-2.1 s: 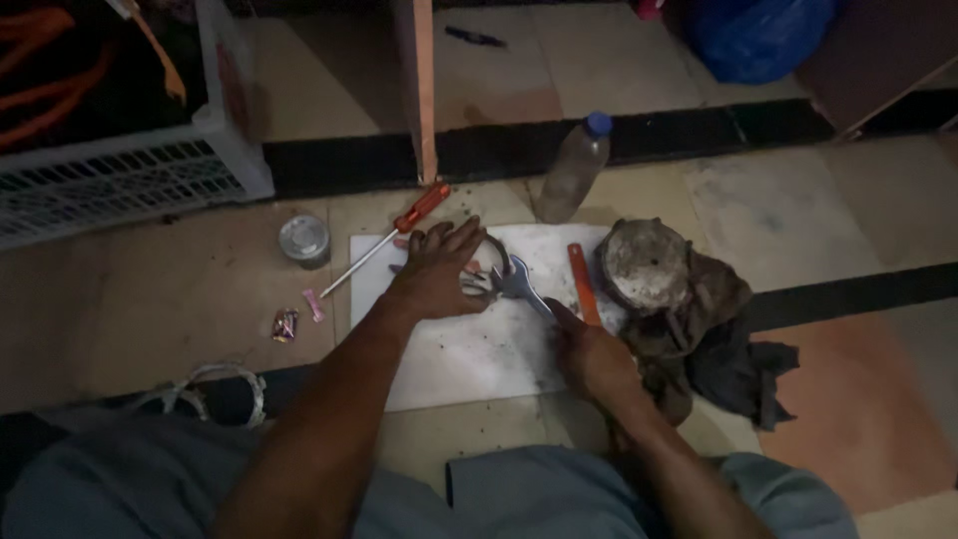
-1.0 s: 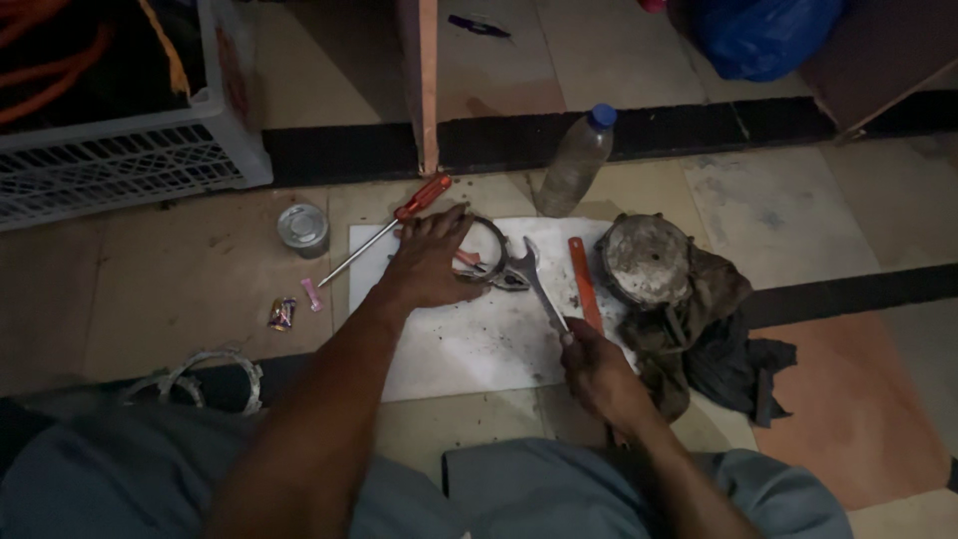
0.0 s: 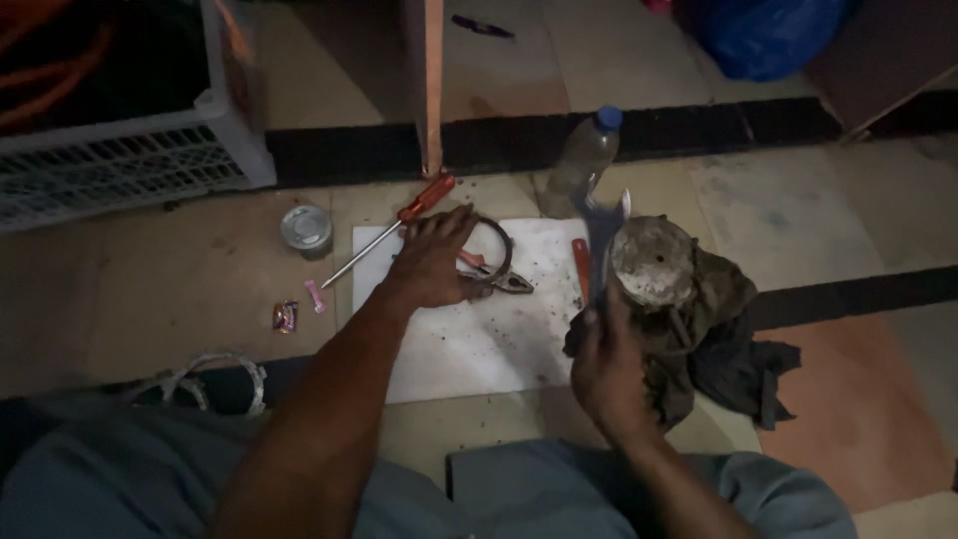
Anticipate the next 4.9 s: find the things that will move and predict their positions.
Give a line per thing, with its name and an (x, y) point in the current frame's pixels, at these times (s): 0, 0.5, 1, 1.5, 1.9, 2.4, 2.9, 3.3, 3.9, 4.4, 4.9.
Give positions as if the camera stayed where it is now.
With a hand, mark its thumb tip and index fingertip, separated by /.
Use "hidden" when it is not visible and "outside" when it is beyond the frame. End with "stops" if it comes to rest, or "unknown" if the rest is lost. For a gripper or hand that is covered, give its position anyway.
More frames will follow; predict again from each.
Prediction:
silver open-end wrench: (597, 279) (536, 311) (582, 268) (536, 309) (537, 308) (576, 290) (532, 312) (546, 301) (531, 304) (570, 277) (525, 317)
right hand: (581, 325)/(588, 281) (563, 325)/(554, 265) (573, 326)/(586, 278) (552, 327)/(543, 276) (546, 338)/(540, 284) (570, 325)/(580, 274) (554, 333)/(552, 285) (554, 323)/(554, 263) (552, 338)/(544, 284) (565, 325)/(581, 262) (552, 345)/(534, 289)

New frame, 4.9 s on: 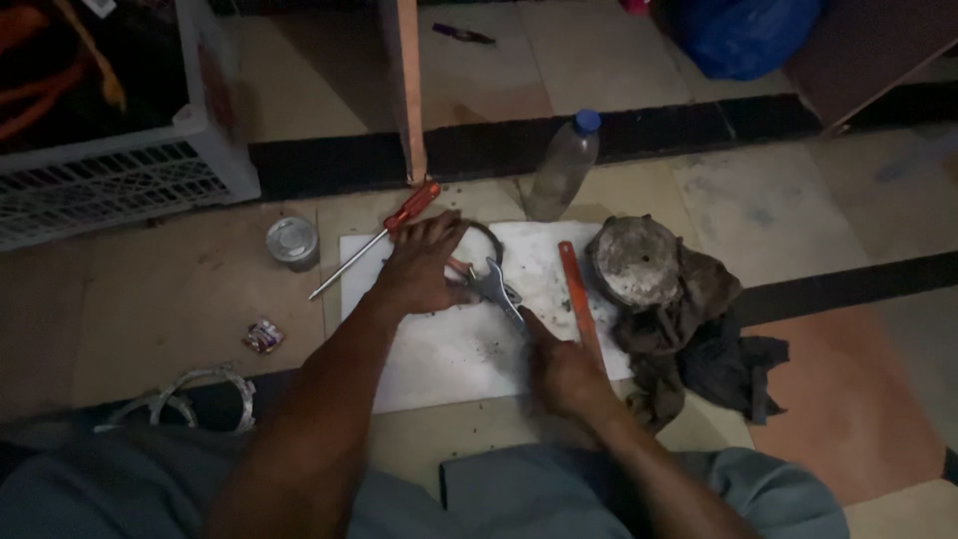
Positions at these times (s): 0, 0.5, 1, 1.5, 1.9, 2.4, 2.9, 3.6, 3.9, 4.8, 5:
silver open-end wrench: (519, 322) (586, 292) (562, 312) (536, 313) (539, 319) (584, 293) (524, 310) (526, 308) (531, 310) (573, 270) (531, 309)
right hand: (547, 349)/(528, 293) (587, 314)/(576, 312) (566, 328)/(566, 295) (547, 329)/(546, 292) (557, 344)/(549, 309) (570, 338)/(578, 289) (550, 340)/(536, 295) (554, 341)/(540, 292) (561, 330)/(555, 273) (573, 311)/(583, 262) (558, 338)/(544, 295)

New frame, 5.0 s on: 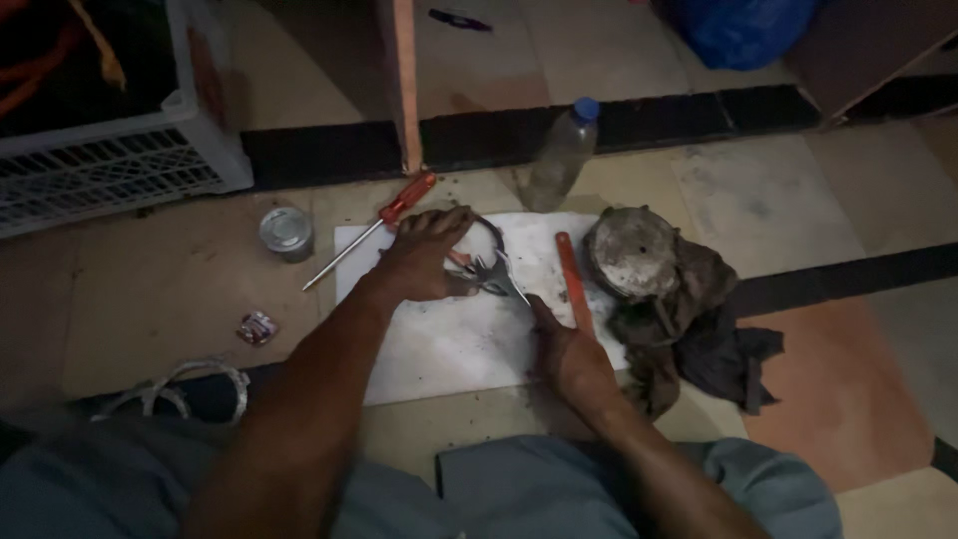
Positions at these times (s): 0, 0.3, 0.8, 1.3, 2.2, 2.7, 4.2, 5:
silver open-end wrench: (527, 304) (550, 299) (549, 291) (573, 272) (538, 315) (555, 293) (561, 278) (589, 274)
right hand: (554, 333)/(541, 290) (562, 312)/(558, 272) (562, 319)/(554, 271) (570, 315)/(570, 288) (550, 343)/(545, 309) (563, 333)/(565, 298) (560, 321)/(576, 265) (576, 307)/(589, 257)

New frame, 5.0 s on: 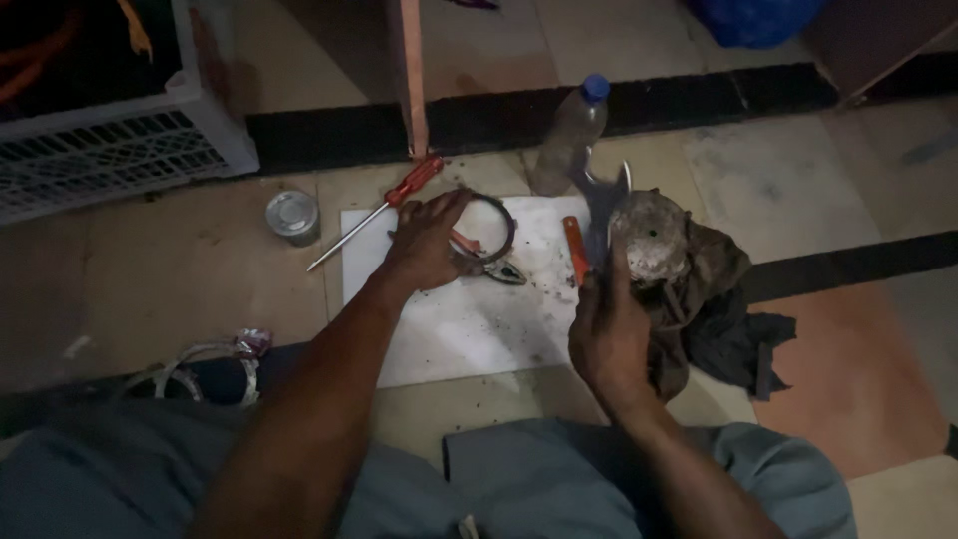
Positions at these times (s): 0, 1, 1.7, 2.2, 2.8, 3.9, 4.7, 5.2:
silver open-end wrench: (596, 260) (566, 273) (561, 279) (585, 281) (538, 267) (564, 282) (573, 264) (538, 286)
dark toothed metal ring: (477, 229) (479, 237) (481, 236) (478, 241) (473, 249) (471, 232) stops
left hand: (476, 279)/(465, 197) (466, 274)/(469, 198) (474, 280)/(473, 203) (475, 288)/(473, 198) (451, 292)/(476, 209) (474, 279)/(467, 196) (480, 276)/(468, 196) (486, 278)/(463, 195)
right hand: (582, 294)/(596, 243) (566, 306)/(568, 258) (558, 312)/(558, 266) (570, 288)/(580, 261) (513, 289)/(526, 262) (571, 310)/(573, 284) (573, 296)/(576, 247) (558, 321)/(555, 275)

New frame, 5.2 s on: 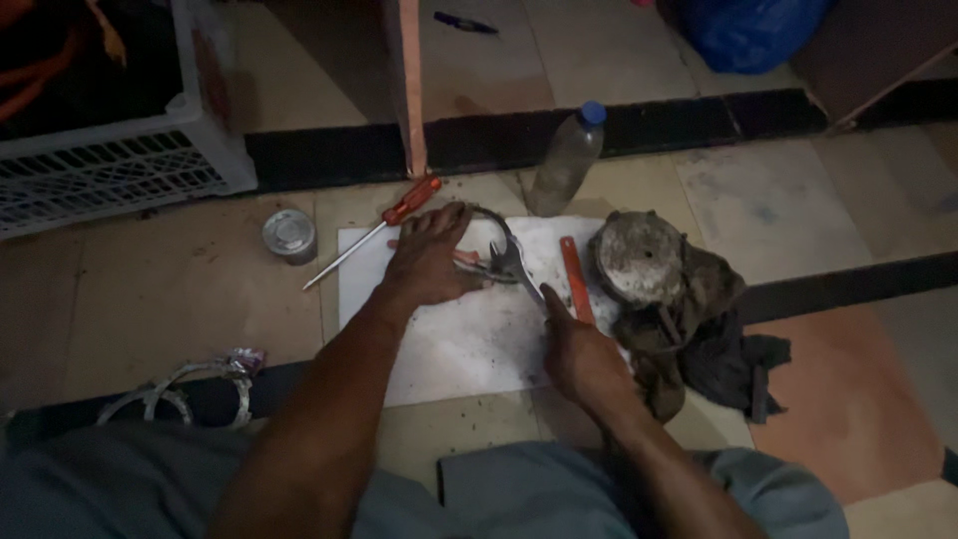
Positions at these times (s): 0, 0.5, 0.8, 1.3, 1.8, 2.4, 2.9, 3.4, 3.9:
silver open-end wrench: (539, 301) (594, 269) (574, 269) (596, 285) (535, 303) (525, 312) (574, 284) (527, 315) (570, 284)
right hand: (559, 336)/(556, 290) (591, 309)/(603, 273) (570, 316)/(577, 276) (587, 304)/(605, 264) (552, 341)/(541, 273) (546, 343)/(527, 287) (565, 321)/(586, 273) (535, 335)/(529, 279) (558, 315)/(570, 273)

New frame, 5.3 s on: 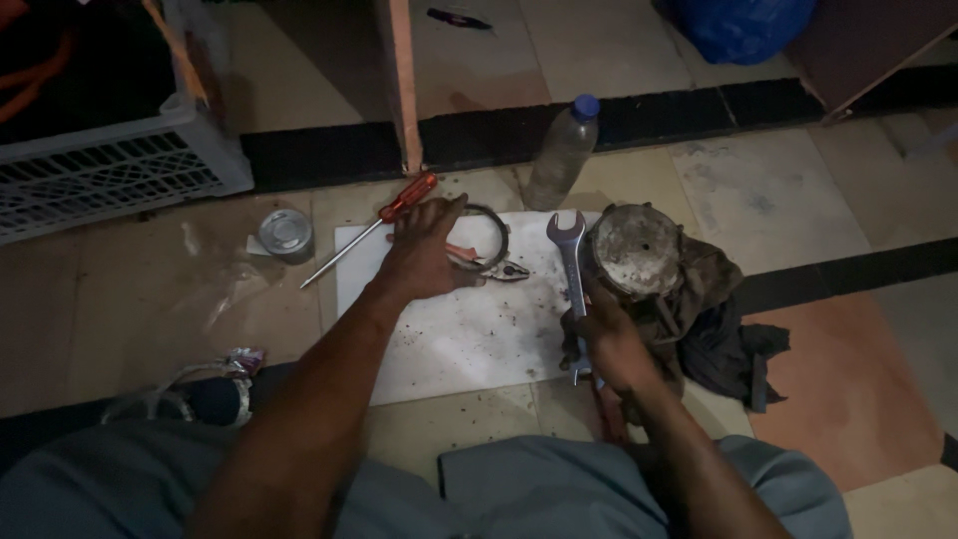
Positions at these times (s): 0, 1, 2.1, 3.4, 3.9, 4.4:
silver open-end wrench: (578, 299) (559, 301) (566, 277) (568, 273) (540, 299) (564, 276)
left hand: (479, 288)/(460, 198) (485, 280)/(472, 194) (485, 307)/(465, 223) stops
right hand: (571, 320)/(570, 270) (558, 321)/(559, 292) (560, 318)/(569, 269) (566, 304)/(572, 251) (555, 320)/(544, 274) (566, 306)/(567, 243)

